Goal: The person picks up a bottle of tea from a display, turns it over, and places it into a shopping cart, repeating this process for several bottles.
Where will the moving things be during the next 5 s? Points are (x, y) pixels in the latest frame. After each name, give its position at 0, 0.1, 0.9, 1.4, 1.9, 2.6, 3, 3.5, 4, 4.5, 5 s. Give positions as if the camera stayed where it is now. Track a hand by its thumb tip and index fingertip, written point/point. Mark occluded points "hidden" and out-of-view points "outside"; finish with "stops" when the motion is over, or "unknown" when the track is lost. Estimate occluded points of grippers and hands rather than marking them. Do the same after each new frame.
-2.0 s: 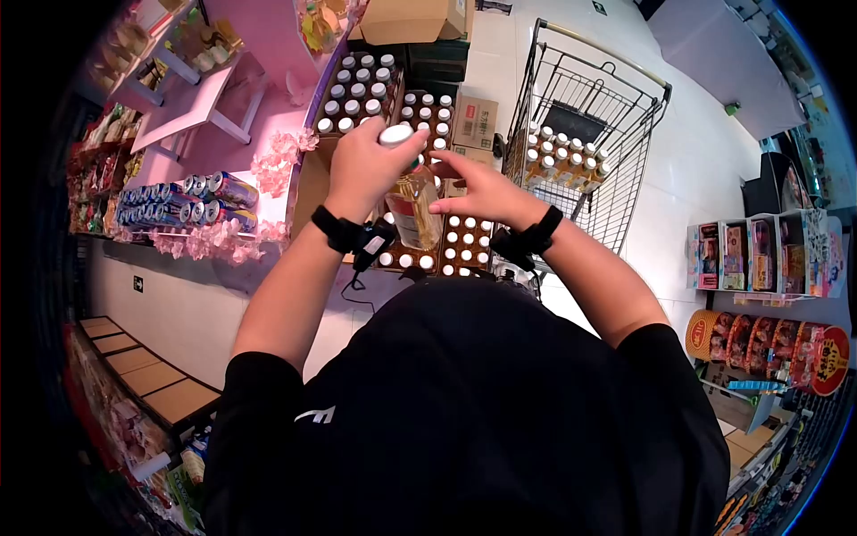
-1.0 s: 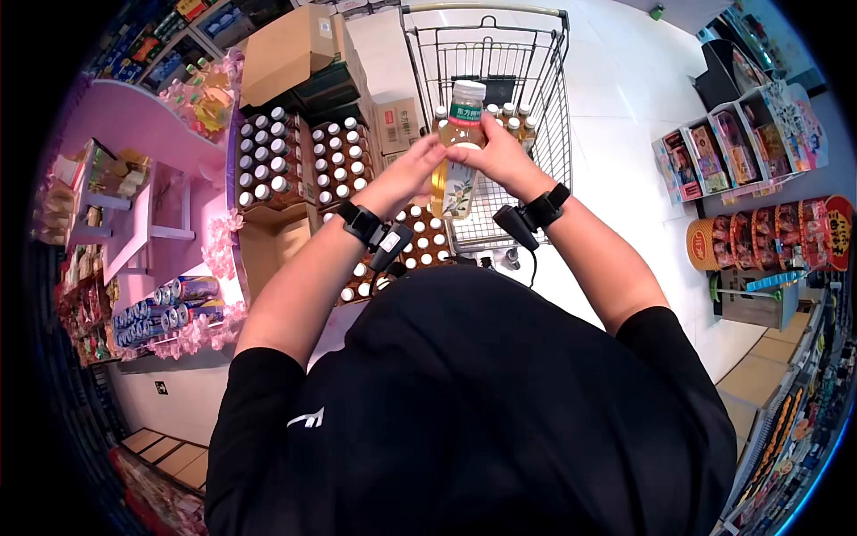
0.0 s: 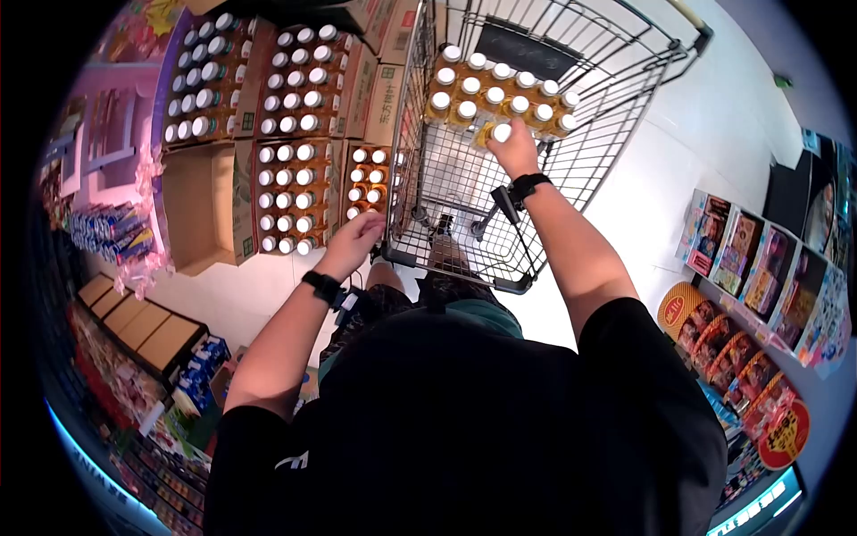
white-capped tea bottle: (308, 247) (308, 247) (308, 247) (308, 247) (308, 247) (281, 271) (178, 378) (220, 352) (430, 259) (520, 151) (511, 132)
left hand: (378, 225)/(383, 215) (335, 254)/(339, 247) (303, 293)/(304, 288) (277, 253)/(276, 257) (287, 247)/(283, 240) (282, 273)/(280, 255) (151, 409)/(148, 382) (210, 393)/(226, 330) (432, 272)/(439, 199) (426, 237)/(432, 222) (315, 270)/(313, 269)
right hand: (488, 134)/(506, 124) (483, 124)/(499, 115) (474, 126)/(499, 109) (460, 192)/(477, 174) (432, 226)/(443, 210) (364, 275)/(370, 260) (212, 388)/(179, 325) (229, 385)/(254, 326) (441, 271)/(492, 215) (524, 151)/(542, 144) (504, 127)/(520, 115)

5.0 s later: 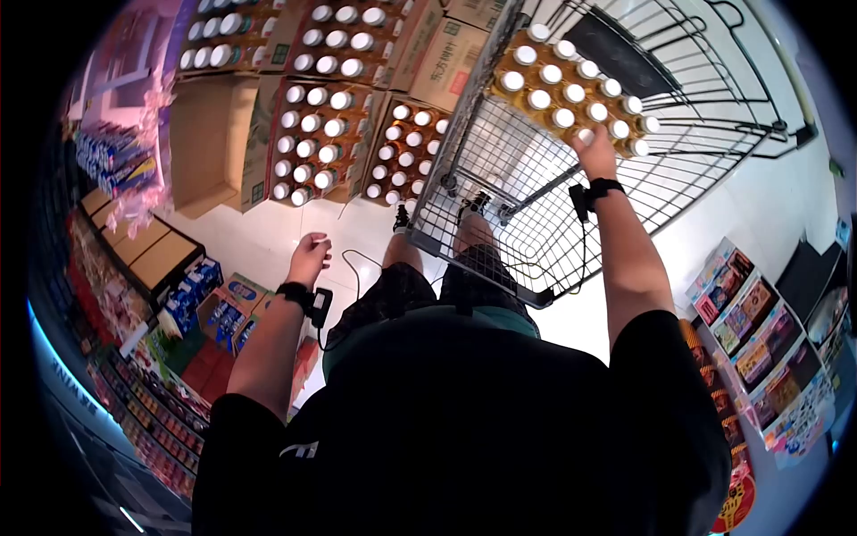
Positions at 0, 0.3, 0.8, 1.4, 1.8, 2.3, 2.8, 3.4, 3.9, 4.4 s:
white-capped tea bottle: (329, 180) (327, 181) (324, 183) (235, 429) outside outside outside (574, 340) (603, 162) (602, 152)
left hand: (327, 237)/(326, 233) (325, 195)/(311, 181) (321, 188)/(313, 176) (177, 502)/(174, 489) outside outside outside (445, 315)/(468, 241) (329, 266)/(332, 253) (326, 253)/(323, 241)
right hand: (574, 132)/(594, 124) (575, 154)/(599, 142) (514, 254)/(525, 238) (248, 469)/(222, 428) outside outside outside (598, 384)/(636, 359) (607, 168)/(631, 157) (594, 152)/(616, 144)

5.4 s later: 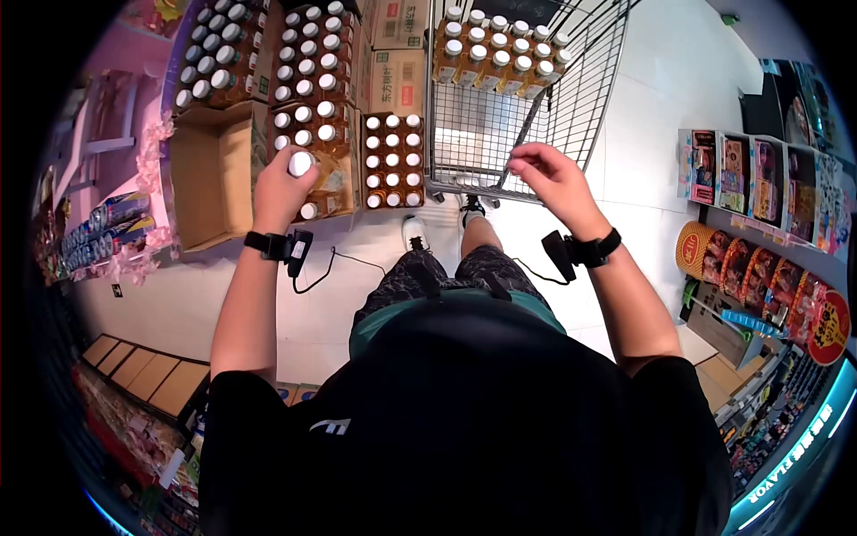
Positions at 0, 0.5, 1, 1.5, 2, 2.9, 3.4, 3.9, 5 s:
white-capped tea bottle: (315, 172) (578, 519) (791, 377) (649, 142) (579, 76) (561, 79) stops
white-capped tea bottle: (313, 210) (313, 210) (313, 210) (313, 210) (313, 210) (313, 210) (313, 210) (306, 208) (400, 534)
right hand: (517, 163)/(512, 150) (540, 507)/(599, 322) (759, 452)/(822, 288) (702, 132)/(695, 109) (582, 71)/(591, 65) (561, 73)/(564, 71) (567, 82)/(570, 80) (529, 167)/(529, 163) (362, 467)/(395, 195)

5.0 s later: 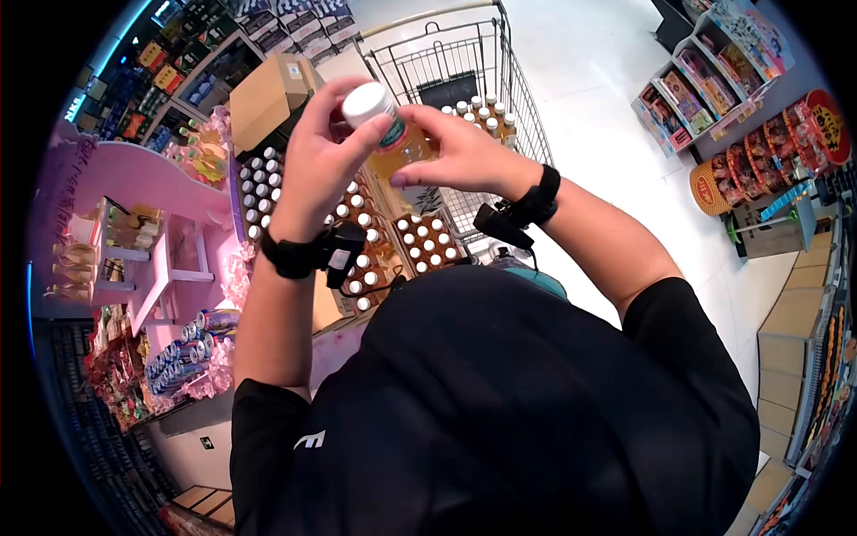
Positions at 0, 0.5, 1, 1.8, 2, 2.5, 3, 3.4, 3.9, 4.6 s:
white-capped tea bottle: (394, 143) (433, 117) (442, 131) (431, 159) stops
white-capped tea bottle: (374, 279) (374, 279) (374, 279) (374, 279) (374, 279) (373, 279) (376, 276) (363, 216) (398, 119) (430, 83)
left hand: (385, 115)/(371, 80) (407, 87)/(432, 100) (437, 129)/(438, 127) (432, 291)/(434, 295) (431, 286)/(431, 288) (375, 271)/(363, 278) (377, 272)/(367, 271) (361, 219)/(350, 203) (371, 119)/(376, 105) (422, 99)/(416, 91)
right hand: (396, 181)/(388, 123) (423, 96)/(415, 79) (443, 121)/(444, 98) (430, 161)/(431, 150) (429, 164)/(431, 155) (440, 164)/(440, 146) (469, 183)/(468, 176) (379, 228)/(358, 191) (396, 94)/(387, 80) (446, 28)/(406, 50)

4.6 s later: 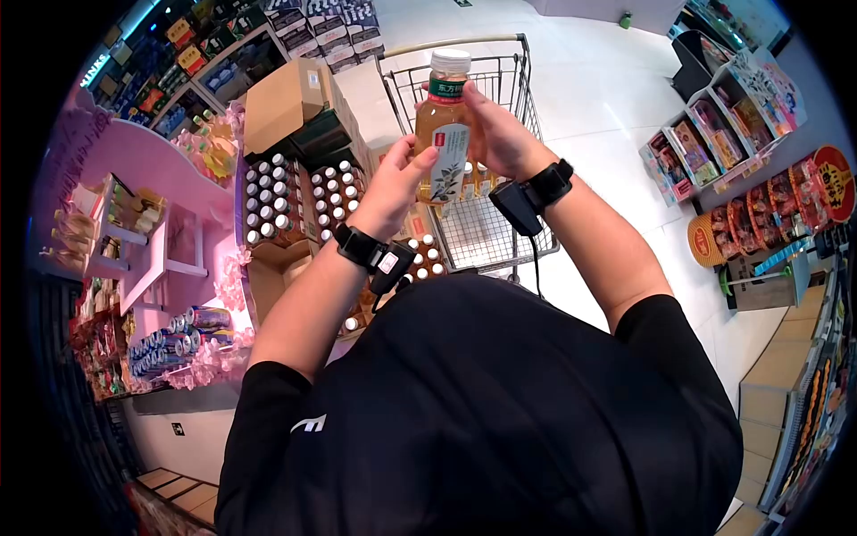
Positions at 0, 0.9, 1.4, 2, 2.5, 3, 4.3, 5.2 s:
white-capped tea bottle: (443, 131) (462, 182) (452, 189) stops
white-capped tea bottle: (358, 284) (358, 284) (358, 284) (361, 281) (359, 212) (333, 182) (410, 162) (473, 184)
left hand: (433, 147)/(429, 134) (424, 303)/(424, 307) (384, 294)/(372, 297) (363, 279)/(356, 276) (342, 219)/(333, 204) (269, 97)/(286, 86) (431, 145)/(417, 132) (426, 295)/(419, 291)
right hand: (467, 79)/(424, 93) (460, 183)/(463, 174) (449, 190)/(450, 181) (465, 198)/(467, 187) (387, 199)/(381, 199) (370, 180)/(335, 174) (416, 198)/(414, 150) (469, 198)/(472, 182)

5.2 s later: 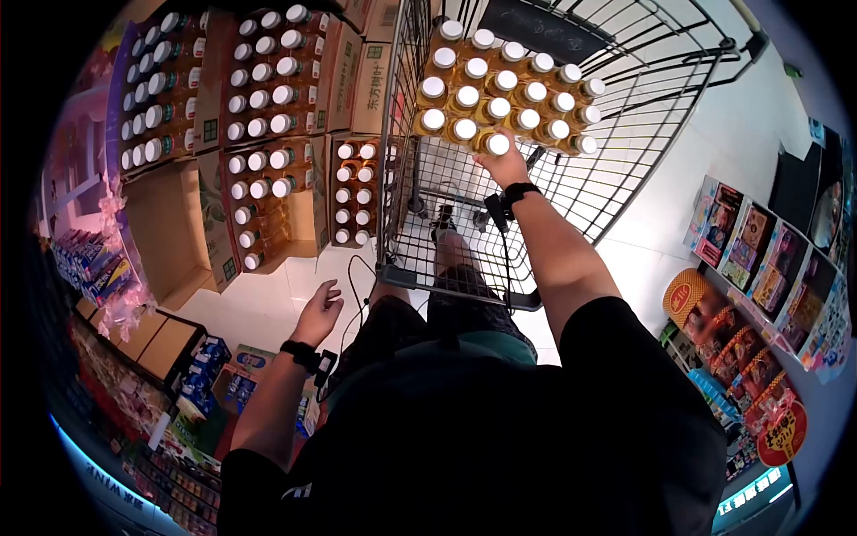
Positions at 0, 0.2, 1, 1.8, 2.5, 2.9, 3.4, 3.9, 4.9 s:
white-capped tea bottle: (287, 189) (287, 189) (286, 185) outside hidden hidden outside (526, 352) (521, 154)
left hand: (340, 297)/(335, 277) (344, 297)/(345, 279) (294, 179)/(278, 177) unknown
right hand: (474, 155)/(496, 129) (470, 150)/(495, 127) (502, 214)/(522, 198) outside outside outside outside (530, 380)/(565, 345) (510, 154)/(526, 136)

